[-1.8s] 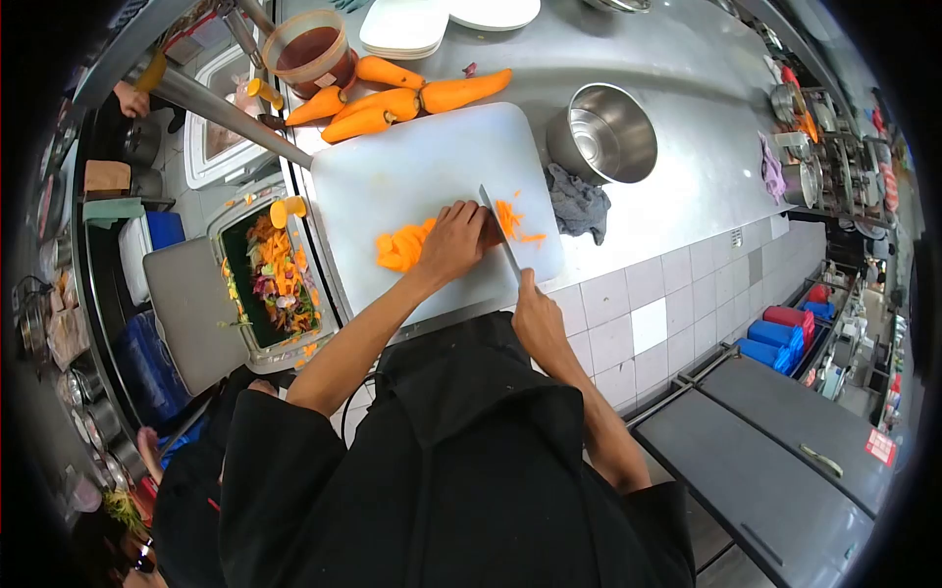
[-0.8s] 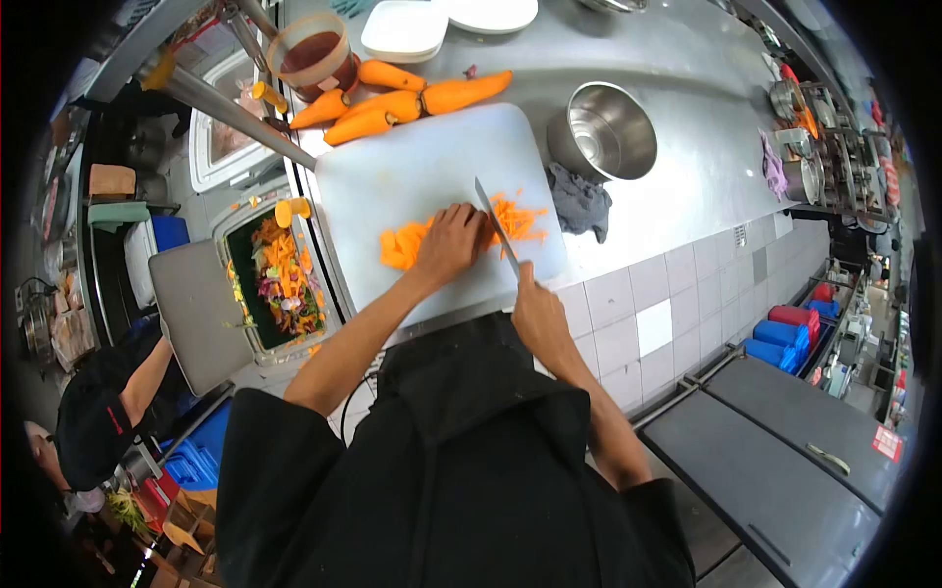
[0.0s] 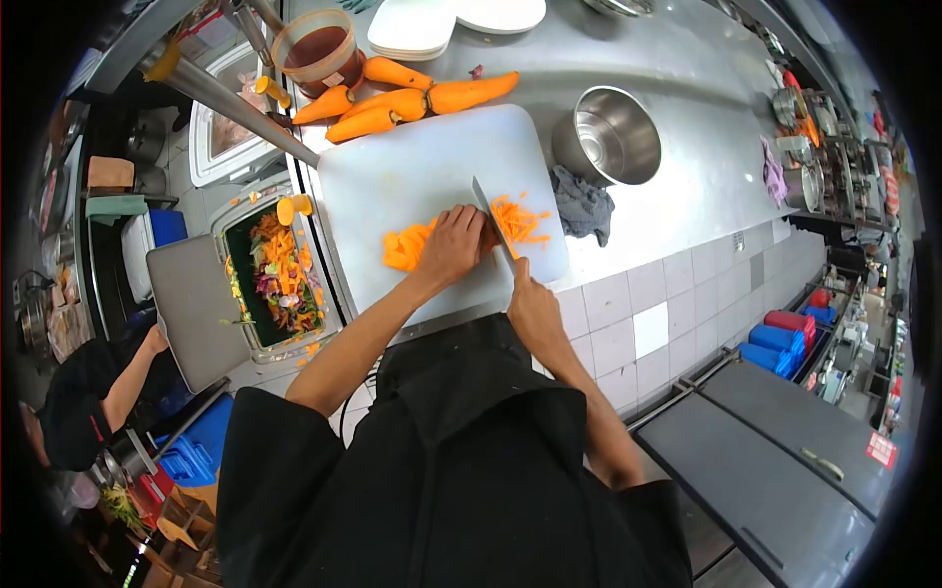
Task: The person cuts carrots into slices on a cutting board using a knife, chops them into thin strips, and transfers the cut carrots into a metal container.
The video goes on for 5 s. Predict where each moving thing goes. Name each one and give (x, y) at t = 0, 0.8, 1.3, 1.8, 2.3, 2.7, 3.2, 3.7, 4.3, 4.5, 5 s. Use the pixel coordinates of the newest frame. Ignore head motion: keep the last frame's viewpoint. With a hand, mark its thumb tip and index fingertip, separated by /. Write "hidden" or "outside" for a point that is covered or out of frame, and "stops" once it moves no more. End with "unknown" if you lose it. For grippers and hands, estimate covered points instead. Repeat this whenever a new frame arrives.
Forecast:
steel cleaver knife: (500, 237) (501, 245) (496, 245) (498, 255) (489, 240) (489, 246) (489, 254) (482, 241) (518, 239) (595, 206) (652, 180)
row of carrot slices: (419, 243) (418, 244) (416, 244) (417, 244) (416, 245) (414, 245) (411, 244) (411, 246) (411, 244) (457, 252) (457, 252)
small bunch of carrot strips: hidden hidden hidden hidden hidden hidden hidden hidden hidden (557, 181) (614, 149)
left hand: (484, 233)/(480, 220) (472, 234)/(478, 221) (473, 236)/(473, 219) (473, 235)/(473, 219) (477, 236)/(474, 220) (462, 240)/(467, 223) (463, 240)/(465, 220) (463, 240)/(463, 217) (461, 227)/(463, 218) (520, 197)/(520, 184) (642, 211)/(650, 166)
right hand: (519, 292)/(521, 273) (522, 303)/(522, 282) (515, 295)/(514, 275) (516, 309)/(515, 289) (511, 301)/(511, 282) (510, 298)/(509, 281) (509, 303)/(508, 286) (503, 291)/(502, 270) (552, 293)/(546, 267) (626, 249)/(620, 229) (666, 215)/(663, 198)

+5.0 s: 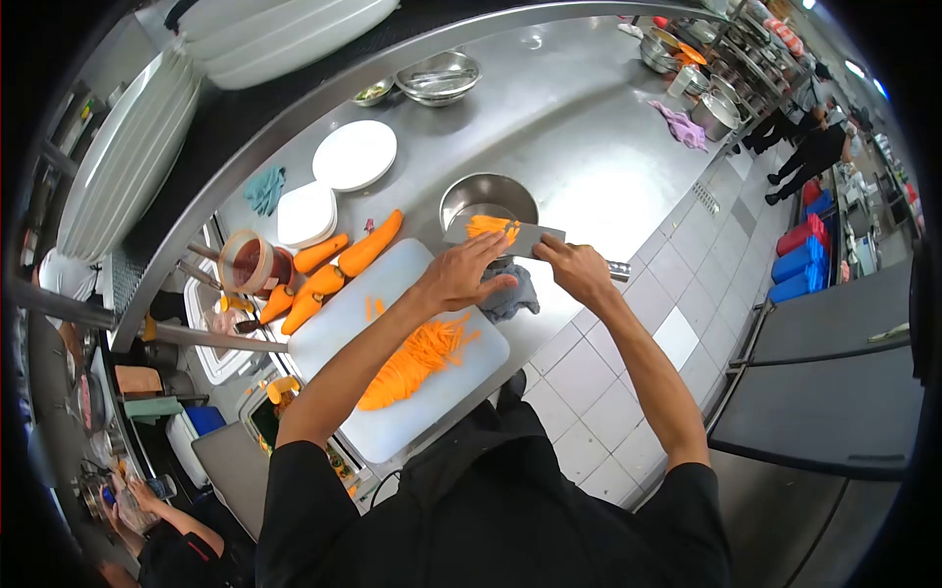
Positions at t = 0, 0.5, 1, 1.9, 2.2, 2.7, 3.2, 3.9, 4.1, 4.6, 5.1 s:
steel cleaver knife: (523, 238) (524, 235) (512, 234) (432, 385) (429, 380) (427, 376) (421, 369) stops
row of carrot slices: (390, 384) (390, 384) (390, 384) (363, 391) (359, 391) stops
small bunch of carrot strips: (492, 228) (481, 227) (471, 227) stops
left hand: (512, 276)/(505, 231) (513, 197)/(506, 205) (472, 167)/(465, 148) (402, 376)/(401, 357) (404, 377)/(401, 359) stops
right hand: (554, 257)/(540, 246) (550, 251)/(537, 242) (554, 251)/(542, 240) (464, 422)/(457, 400) (460, 413)/(456, 397) (461, 413)/(453, 398) (454, 403)/(445, 386) stops

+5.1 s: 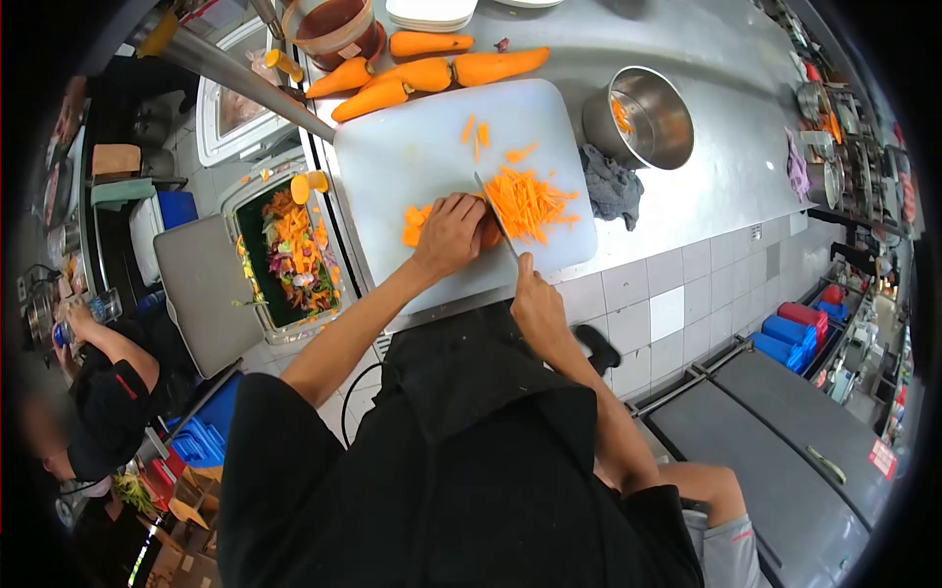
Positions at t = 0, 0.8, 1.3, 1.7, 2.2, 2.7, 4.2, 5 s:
steel cleaver knife: (502, 229) (495, 219) (499, 227) (500, 228) (499, 240) (557, 204) (606, 191) (498, 251)
row of carrot slices: (422, 225) (417, 225) (418, 225) (420, 226) (418, 227) (452, 229) (464, 226) (445, 225)
left hand: (479, 220)/(482, 207) (470, 225)/(477, 209) (469, 225)/(477, 208) (470, 224)/(476, 207) (473, 221)/(477, 205) (475, 210)/(474, 205) (453, 186)/(452, 182) (465, 226)/(472, 207)
right hand: (523, 283)/(524, 267) (518, 278)/(517, 257) (524, 289)/(523, 267) (524, 291)/(523, 269) (521, 302)/(523, 273) (591, 272)/(587, 244) (628, 241)/(626, 234) (515, 310)/(518, 291)

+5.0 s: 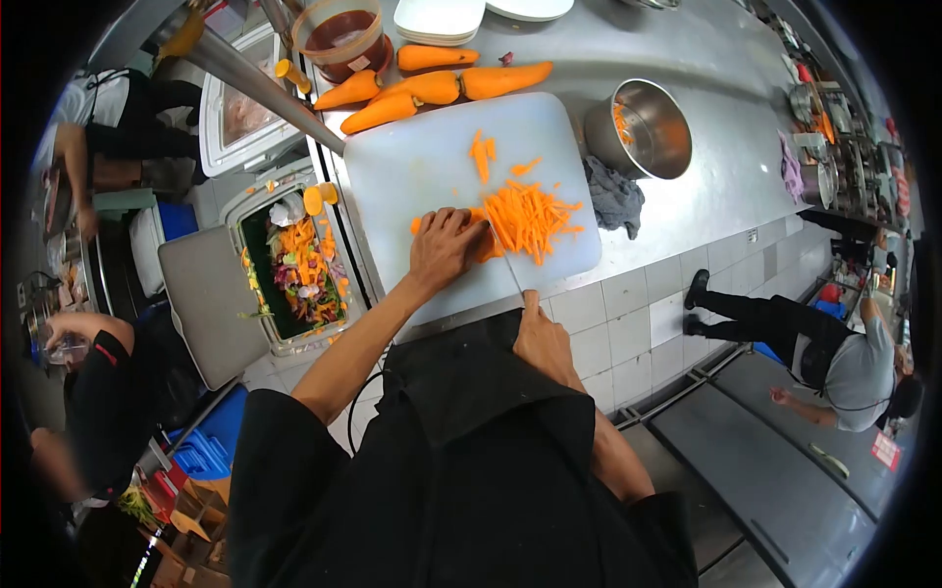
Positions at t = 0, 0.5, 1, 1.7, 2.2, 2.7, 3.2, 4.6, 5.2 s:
steel cleaver knife: (508, 262) (504, 250) (502, 250) (499, 242) (493, 236) (492, 232) (490, 241) (518, 229) (483, 246)
left hand: (475, 237)/(482, 218) (474, 238)/(479, 222) (471, 240)/(478, 219) (472, 237)/(476, 220) (470, 237)/(474, 219) (470, 244)/(473, 224) (470, 235)/(470, 216) (470, 229)/(469, 220) (456, 243)/(461, 225)
right hand: (525, 318)/(527, 299) (527, 307)/(526, 287) (522, 307)/(525, 286) (525, 306)/(527, 275) (511, 290)/(511, 264) (514, 292)/(515, 267) (510, 298)/(511, 275) (528, 267)/(541, 245) (507, 303)/(505, 279)

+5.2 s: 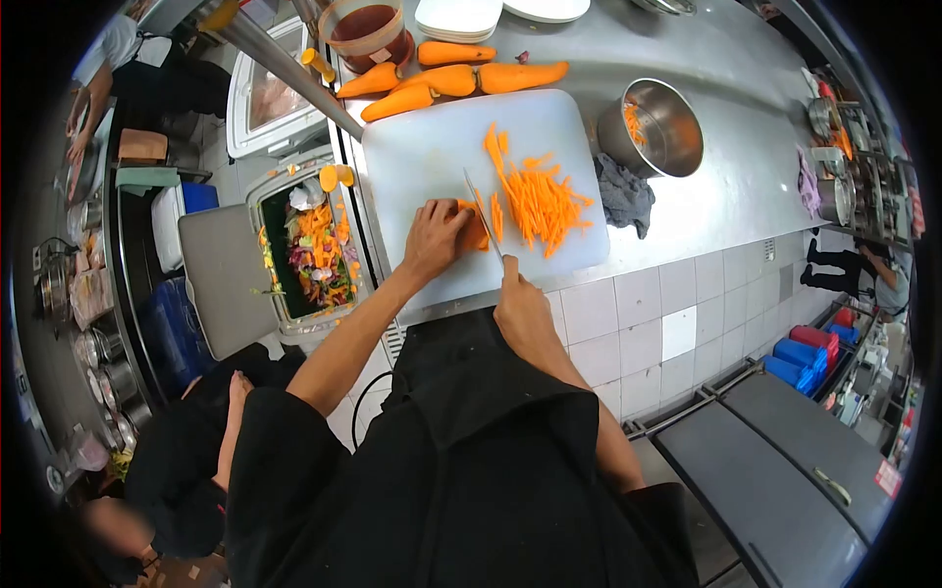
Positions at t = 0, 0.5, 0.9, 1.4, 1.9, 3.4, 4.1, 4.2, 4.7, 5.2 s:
steel cleaver knife: (489, 231) (480, 213) (475, 201) (480, 217) (480, 228) (465, 209) (470, 218) stops
row of carrot slices: (468, 226) (468, 226) (464, 224) (467, 226) (461, 227) (456, 227) (444, 229) stops
left hand: (464, 229)/(470, 211) (461, 226)/(470, 207) (462, 229)/(469, 208) (465, 226)/(468, 208) (460, 224)/(464, 208) (458, 215)/(459, 202) (422, 206)/(420, 188) (431, 203)/(426, 186) (407, 211)/(398, 200) (429, 234)/(418, 223)
right hand: (509, 289)/(509, 264) (500, 265)/(502, 246) (494, 257)/(497, 235) (502, 281)/(502, 256) (496, 284)/(497, 260) (488, 270)/(490, 245) (480, 264)/(494, 241) (480, 265)/(492, 244) (482, 264)/(495, 242) (488, 272)/(493, 247)

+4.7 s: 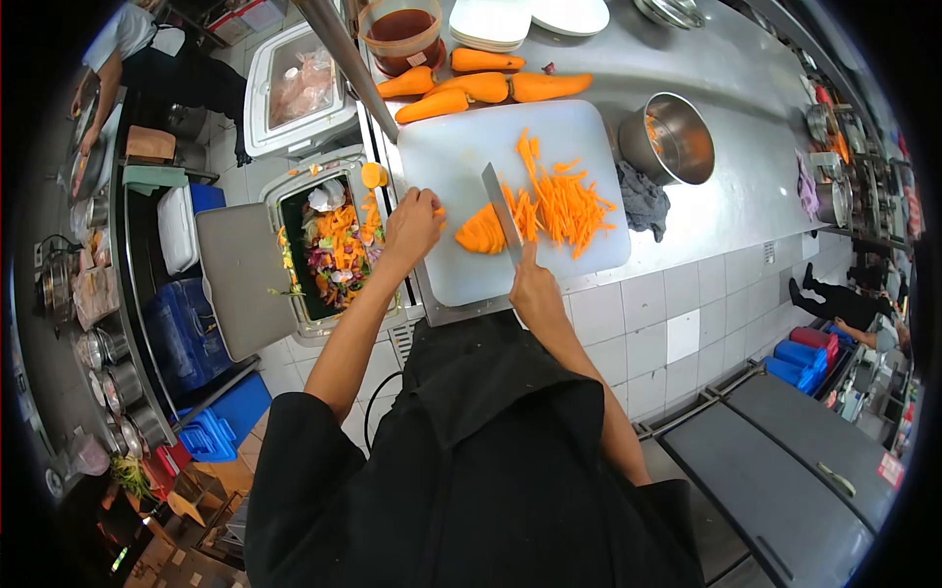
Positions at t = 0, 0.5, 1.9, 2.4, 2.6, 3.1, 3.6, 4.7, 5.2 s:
steel cleaver knife: (506, 220) (506, 220) (500, 219) (498, 212) (492, 204) (499, 219) (489, 209) (489, 222) (484, 221)
left hand: (443, 212)/(435, 200) (467, 235)/(454, 224) (480, 228)/(492, 212) (479, 227)/(488, 214) (479, 228)/(489, 213) (476, 229)/(487, 214) (477, 224)/(486, 211) (472, 239)/(482, 222) (460, 235)/(469, 224)
right hand: (518, 264)/(530, 244) (523, 272)/(529, 248) (518, 271)/(519, 248) (520, 265)/(520, 241) (516, 257)/(514, 235) (521, 272)/(527, 250) (511, 262)/(511, 241) (511, 277)/(513, 251) (503, 278)/(506, 252)

